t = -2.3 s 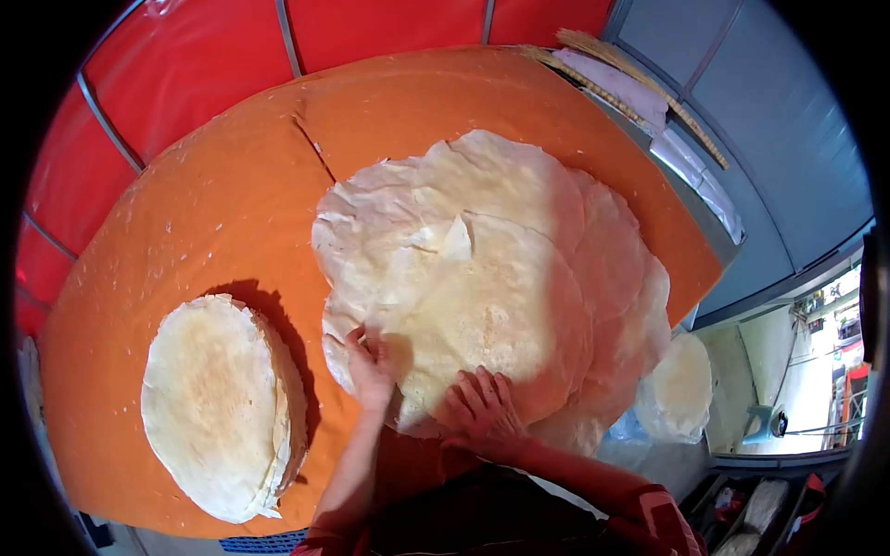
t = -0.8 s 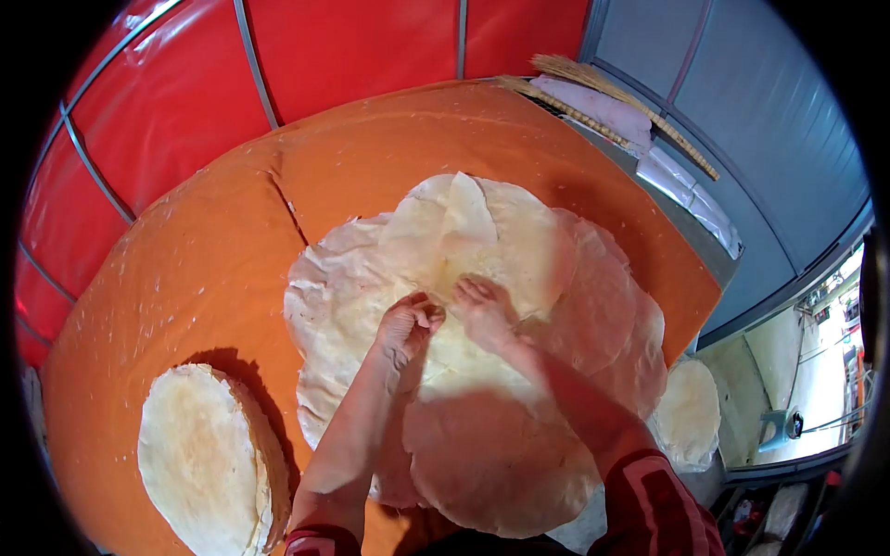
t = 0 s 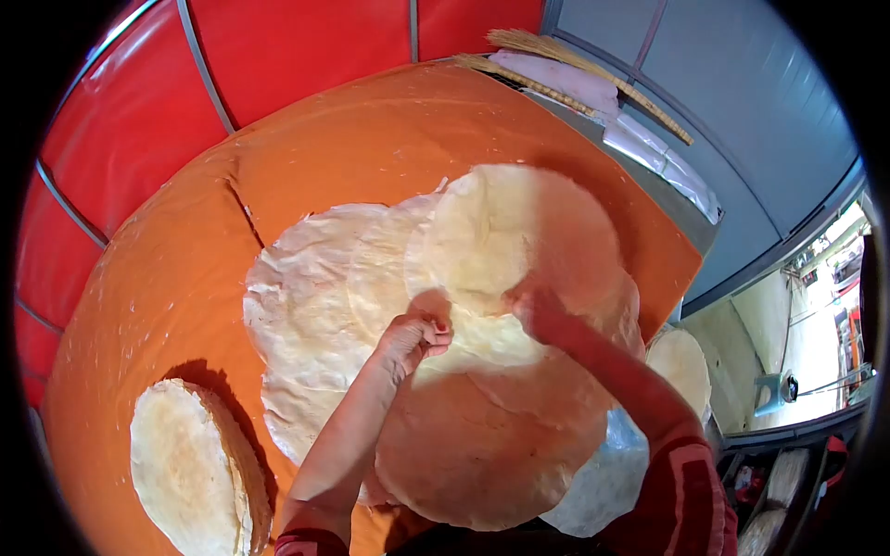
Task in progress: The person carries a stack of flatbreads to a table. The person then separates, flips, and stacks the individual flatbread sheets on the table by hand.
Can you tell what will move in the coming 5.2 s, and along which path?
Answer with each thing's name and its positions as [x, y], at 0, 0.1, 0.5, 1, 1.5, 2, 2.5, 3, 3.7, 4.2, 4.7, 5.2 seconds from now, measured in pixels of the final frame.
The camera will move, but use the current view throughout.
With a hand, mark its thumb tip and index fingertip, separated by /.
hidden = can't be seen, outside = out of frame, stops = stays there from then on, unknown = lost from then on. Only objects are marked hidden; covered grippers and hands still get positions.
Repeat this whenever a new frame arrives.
bunch of thin round flatbreads: [521, 243] [516, 242] [512, 260] [500, 161] [461, 257] [564, 207] [565, 308] [564, 315] [475, 368] [461, 439] [437, 509] [353, 407]
left hand: [435, 335]/[437, 323] [444, 341]/[444, 331] [460, 349]/[467, 330] [383, 327]/[376, 328] [387, 297]/[407, 296] [463, 358]/[463, 350] [478, 370]/[463, 376] [494, 343]/[493, 346] [356, 417]/[369, 411] [352, 469]/[414, 458] [347, 487]/[389, 476] [252, 478]/[273, 436]
right hand: [515, 297]/[520, 297] [517, 300]/[516, 296] [496, 337]/[492, 306] [545, 194]/[531, 187] [449, 342]/[450, 297] [577, 294]/[556, 276] [584, 370]/[560, 356] [550, 410]/[546, 380] [526, 445]/[484, 427] [461, 519]/[439, 500] [513, 549]/[417, 548] [569, 425]/[561, 368]

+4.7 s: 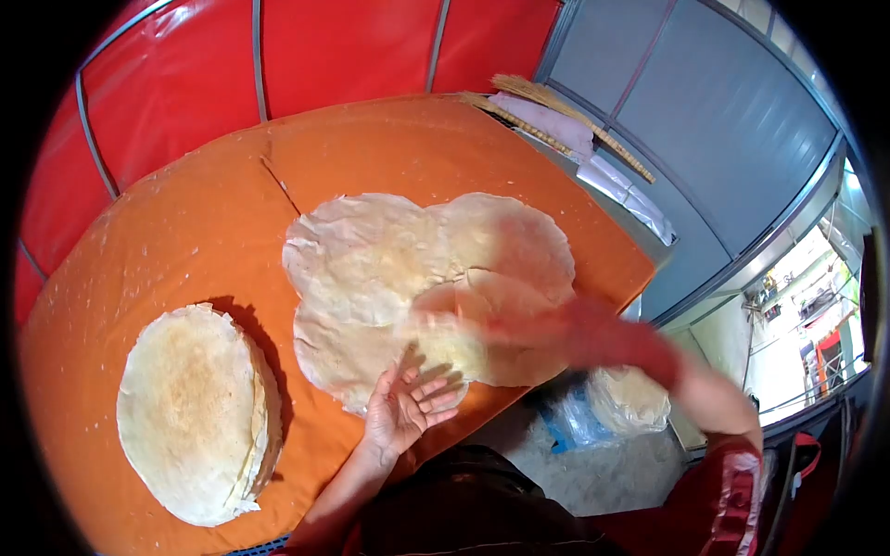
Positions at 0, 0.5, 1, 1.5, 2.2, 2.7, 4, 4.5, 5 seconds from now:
bunch of thin round flatbreads: [501, 313] [429, 277] [418, 358] [259, 232] [180, 417] [188, 406] stops
bunch of thin round flatbreads: [503, 239] [503, 239] [503, 239] [503, 239] [503, 239] [503, 239] [530, 236] [509, 191] [382, 295]
left hand: [396, 366]/[427, 365] [320, 343]/[330, 326] [351, 395]/[337, 376] [117, 251]/[127, 237] [167, 492]/[149, 490] [144, 527]/[132, 523] [309, 383]/[280, 387] [326, 377]/[324, 381] [320, 394]/[336, 383]
right hand: [549, 351]/[491, 338] [565, 284]/[557, 255] [517, 363]/[509, 348] [399, 146]/[386, 139] [229, 374]/[235, 336] [373, 320]/[353, 295] [523, 300]/[520, 272] [524, 201]/[509, 198] [399, 359]/[380, 344]

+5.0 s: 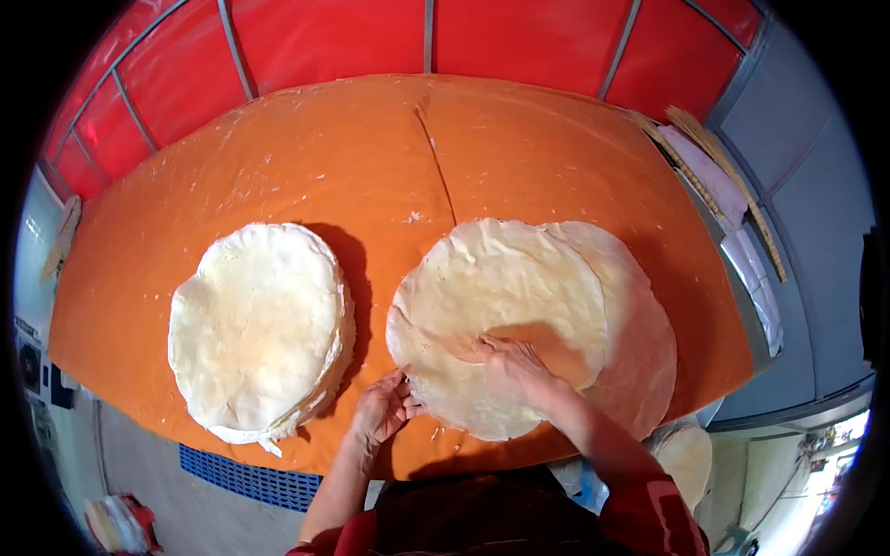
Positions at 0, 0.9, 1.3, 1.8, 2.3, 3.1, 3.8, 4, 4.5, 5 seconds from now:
bunch of thin round flatbreads: [501, 303] [623, 182] [580, 289] [575, 282] [601, 324] [668, 256] [594, 343] [600, 311] [587, 326] [592, 316]
left hand: [395, 371]/[415, 366] [523, 346]/[526, 339] [530, 325]/[527, 319] [543, 319]/[535, 320] [550, 389]/[550, 367] [556, 381]/[556, 375] [574, 385]/[560, 372] [554, 368]/[547, 368] [528, 366]/[543, 370] [549, 352]/[572, 352]
right hand: [489, 373]/[476, 349] [642, 261]/[636, 254] [595, 336]/[589, 315] [610, 318]/[603, 311] [623, 392]/[607, 369] [725, 302]/[721, 287] [594, 420]/[607, 392] [660, 352]/[658, 350] [605, 407]/[599, 386] [619, 381]/[613, 369]

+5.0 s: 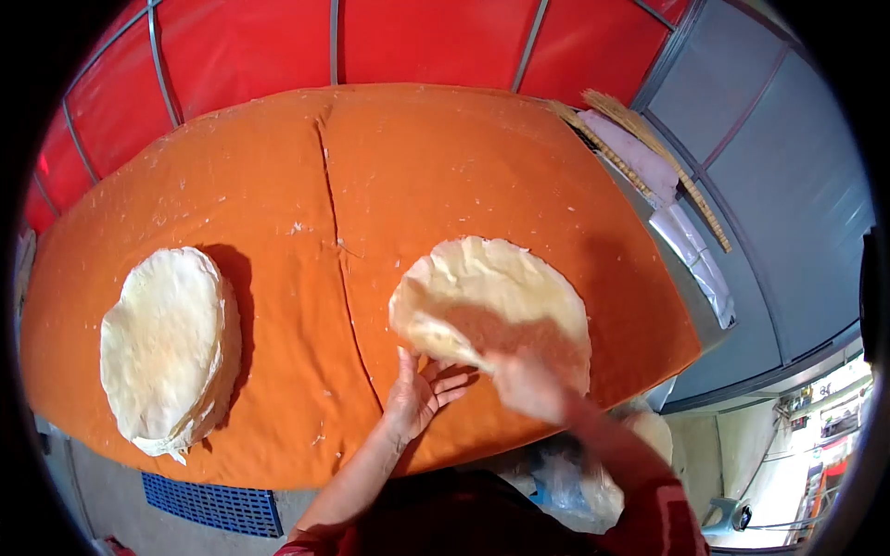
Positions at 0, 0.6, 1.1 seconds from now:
bunch of thin round flatbreads: [494, 309] [461, 346] [450, 336]
left hand: [405, 349]/[446, 347] [398, 372]/[379, 358] [379, 336]/[373, 322]
right hand: [498, 376]/[490, 362] [562, 349]/[556, 340] [535, 362]/[545, 330]

